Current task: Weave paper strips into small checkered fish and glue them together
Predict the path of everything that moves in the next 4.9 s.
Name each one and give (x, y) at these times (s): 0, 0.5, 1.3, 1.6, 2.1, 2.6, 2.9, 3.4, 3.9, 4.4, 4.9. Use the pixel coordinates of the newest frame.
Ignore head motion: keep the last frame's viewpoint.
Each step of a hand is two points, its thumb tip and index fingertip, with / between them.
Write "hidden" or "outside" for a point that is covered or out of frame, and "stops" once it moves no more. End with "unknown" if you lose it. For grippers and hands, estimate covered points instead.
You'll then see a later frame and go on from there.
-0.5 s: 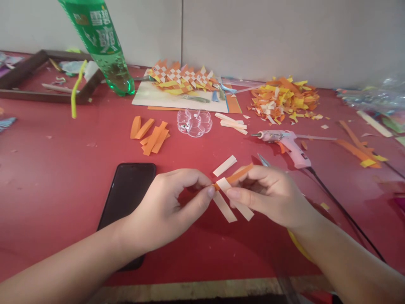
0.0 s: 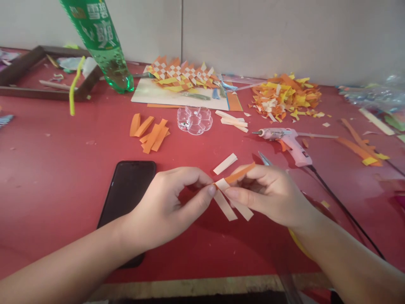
orange and cream paper strip weave: (228, 189) (228, 190) (229, 192) (231, 198) (232, 201) (234, 202) (236, 207) (233, 196) (233, 195) (231, 195) (226, 189)
left hand: (212, 187)/(212, 198) (212, 188)/(212, 199) (217, 191)/(218, 199) (217, 196)/(219, 203) (217, 199)/(221, 206) (213, 202)/(221, 208) (215, 201)/(223, 207) (216, 199)/(222, 208) (218, 197)/(223, 204) (221, 192)/(220, 201) (220, 187)/(222, 194)
right hand: (226, 192)/(223, 192) (225, 193)/(223, 193) (225, 192)/(227, 196) (226, 196)/(232, 201) (224, 195)/(227, 199) (223, 193)/(227, 198) (224, 195)/(228, 198) (227, 193)/(230, 199) (223, 192)/(228, 196) (221, 196)/(230, 205) (221, 194)/(228, 204)

